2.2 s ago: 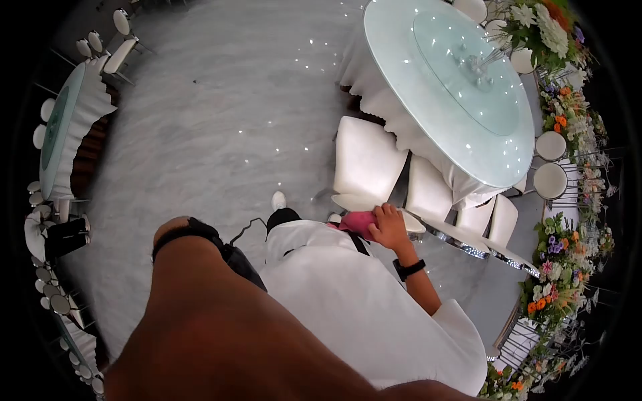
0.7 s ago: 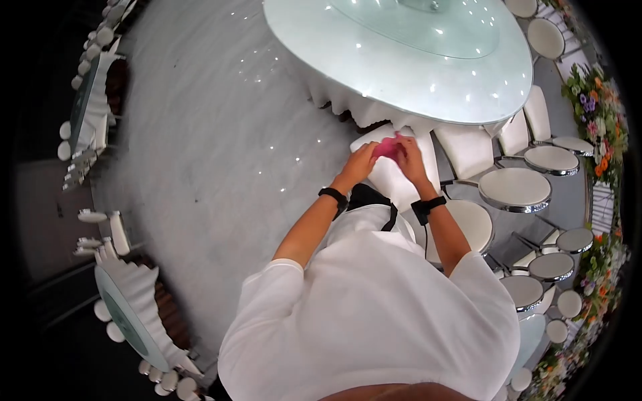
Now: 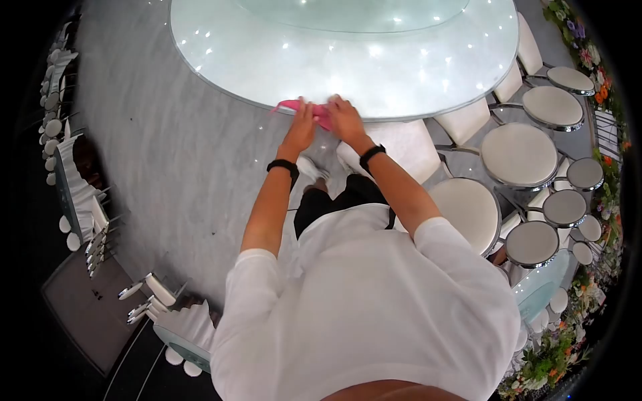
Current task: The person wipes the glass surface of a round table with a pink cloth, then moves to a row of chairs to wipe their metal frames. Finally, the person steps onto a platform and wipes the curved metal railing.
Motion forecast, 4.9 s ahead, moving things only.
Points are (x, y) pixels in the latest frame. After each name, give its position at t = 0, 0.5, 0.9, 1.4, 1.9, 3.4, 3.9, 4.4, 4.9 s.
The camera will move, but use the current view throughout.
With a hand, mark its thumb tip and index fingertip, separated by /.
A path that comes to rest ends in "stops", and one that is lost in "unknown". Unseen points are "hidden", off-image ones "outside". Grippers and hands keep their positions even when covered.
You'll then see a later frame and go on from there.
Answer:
pink cloth: (315, 112) (359, 105) (258, 97) (239, 73) (337, 84) (188, 32) (167, 4) (179, 13) (177, 0)
left hand: (318, 118)/(310, 100) (356, 123)/(365, 108) (258, 108)/(257, 88) (233, 81)/(238, 65) (304, 101)/(312, 97) (179, 45)/(182, 44) (158, 12)/(160, 9) (182, 7)/(188, 19) outside
right hand: (327, 112)/(328, 104) (367, 111)/(367, 106) (256, 112)/(265, 94) (234, 83)/(242, 61) (332, 87)/(352, 69) (183, 30)/(192, 10) (167, 5)/outside (173, 10)/(180, 4) outside

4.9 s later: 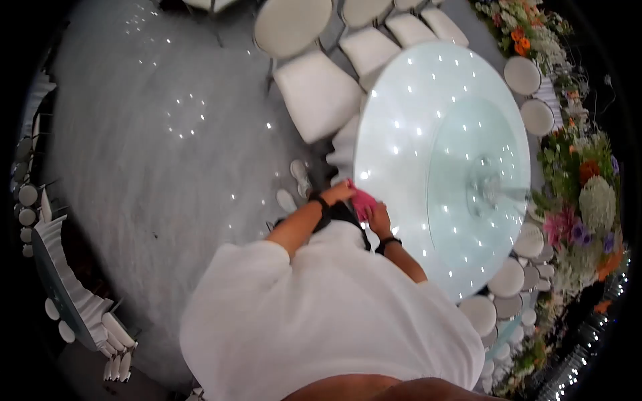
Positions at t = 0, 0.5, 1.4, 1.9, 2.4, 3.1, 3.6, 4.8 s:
pink cloth: (362, 203) (367, 126) outside outside outside outside outside outside
left hand: (357, 191)/(356, 187) (363, 150)/(366, 135) outside outside (260, 2)/(258, 1) outside outside outside
right hand: (366, 206)/(375, 205) (378, 131)/(383, 136) outside outside outside outside outside outside

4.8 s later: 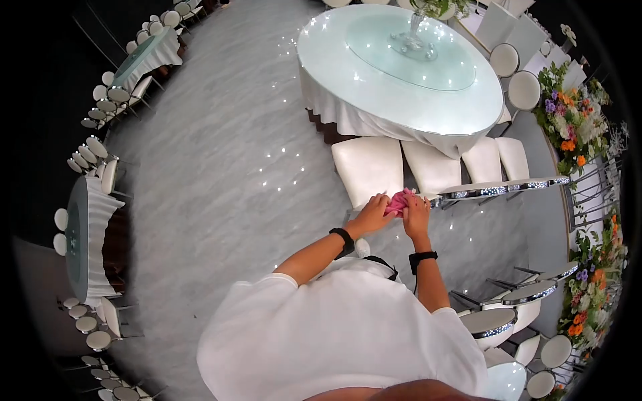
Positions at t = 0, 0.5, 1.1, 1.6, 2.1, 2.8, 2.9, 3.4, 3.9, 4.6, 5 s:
pink cloth: (398, 203) (435, 194) (385, 199) (307, 206) (204, 203) (133, 165) (128, 166) (108, 163) (99, 155) (91, 147) (91, 140)
left hand: (395, 211)/(391, 196) (435, 200)/(430, 190) (376, 206)/(373, 203) (296, 204)/(298, 207) (202, 207)/(200, 208) (124, 170)/(128, 171) (121, 174)/(127, 174) (97, 168)/(101, 169) (93, 152)/(96, 155) (88, 152)/(90, 154) (89, 142)/(90, 142)
right hand: (408, 206)/(406, 195) (441, 192)/(436, 185) (381, 204)/(380, 194) (302, 207)/(306, 201) (200, 209)/(202, 197) (141, 158)/(141, 157) (129, 160)/(128, 162) (118, 144)/(120, 148) (103, 152)/(103, 149) (94, 142)/(95, 143) (90, 139)/(93, 142)

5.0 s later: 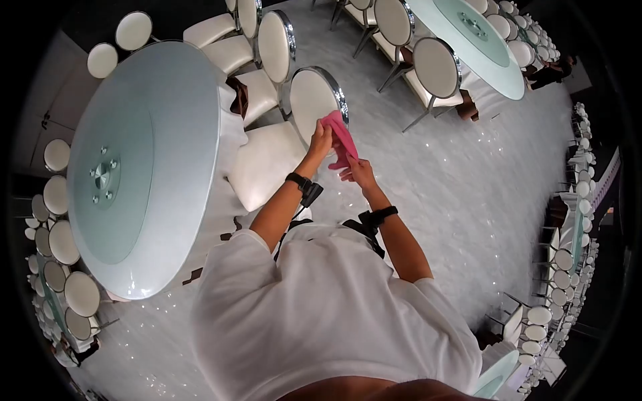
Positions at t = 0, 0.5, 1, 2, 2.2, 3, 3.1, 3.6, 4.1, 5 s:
pink cloth: (341, 139) (337, 98) (342, 99) (421, 60) (428, 53) (453, 49) (459, 59) (462, 64) (426, 28) outside
left hand: (328, 121)/(329, 117) (333, 76)/(326, 65) (339, 85)/(332, 72) (413, 51)/(412, 52) (422, 46)/(421, 43) (450, 37)/(448, 32) (459, 47)/(456, 42) (462, 61)/(459, 60) (423, 26)/(422, 26) outside
right hand: (348, 150)/(340, 163) (340, 99)/(341, 96) (344, 115)/(353, 118) (427, 64)/(424, 67) (435, 58)/(431, 59) (459, 63)/(460, 63) (463, 70)/(465, 69) (459, 66)/(460, 62) (425, 30)/(427, 32) outside

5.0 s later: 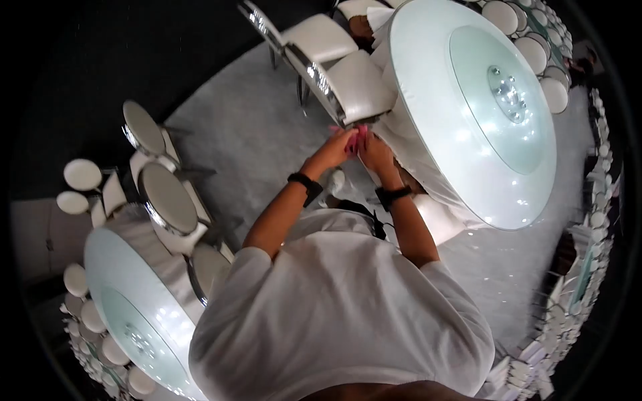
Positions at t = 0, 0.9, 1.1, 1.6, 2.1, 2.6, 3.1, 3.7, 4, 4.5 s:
pink cloth: (357, 139) (404, 209) (395, 186) (325, 63) (314, 69) (283, 41) (293, 46) (295, 48) (270, 29) outside
left hand: (356, 145)/(360, 126) (392, 206)/(405, 201) (391, 186)/(398, 178) (312, 59)/(317, 55) (296, 67)/(305, 63) (273, 43)/(280, 37) (286, 51)/(288, 48) (290, 51)/(298, 48) (263, 23)/(267, 24) outside
right hand: (360, 135)/(365, 136) (410, 208)/(413, 203) (401, 189)/(404, 183) (330, 72)/(335, 69) (319, 83)/(323, 81) (281, 45)/(285, 46) (292, 44)/(295, 44) (291, 43)/(297, 48) (280, 32)/(285, 32) (258, 1)/outside

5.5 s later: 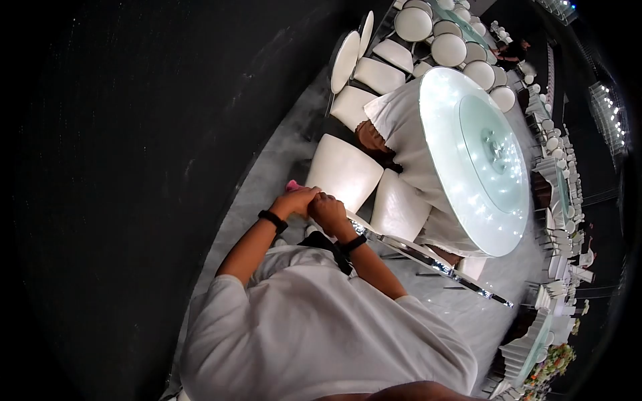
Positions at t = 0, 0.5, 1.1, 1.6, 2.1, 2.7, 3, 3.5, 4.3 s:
pink cloth: (295, 187) (367, 241) (326, 206) (346, 223) (341, 211) (353, 224) (344, 219) (349, 220) (355, 221)
left hand: (312, 209)/(321, 185) (365, 245)/(365, 233) (326, 206)/(325, 199) (355, 199)/(348, 204) (337, 195)/(334, 197) (349, 224)/(354, 216) (348, 205)/(347, 202) (355, 197)/(347, 198) (370, 223)/(362, 213)
right hand: (313, 209)/(316, 198) (377, 236)/(372, 229) (326, 199)/(333, 199) (358, 222)/(358, 215) (340, 217)/(347, 210) (361, 238)/(365, 220) (349, 227)/(356, 210) (352, 229)/(354, 206) (353, 232)/(359, 207)

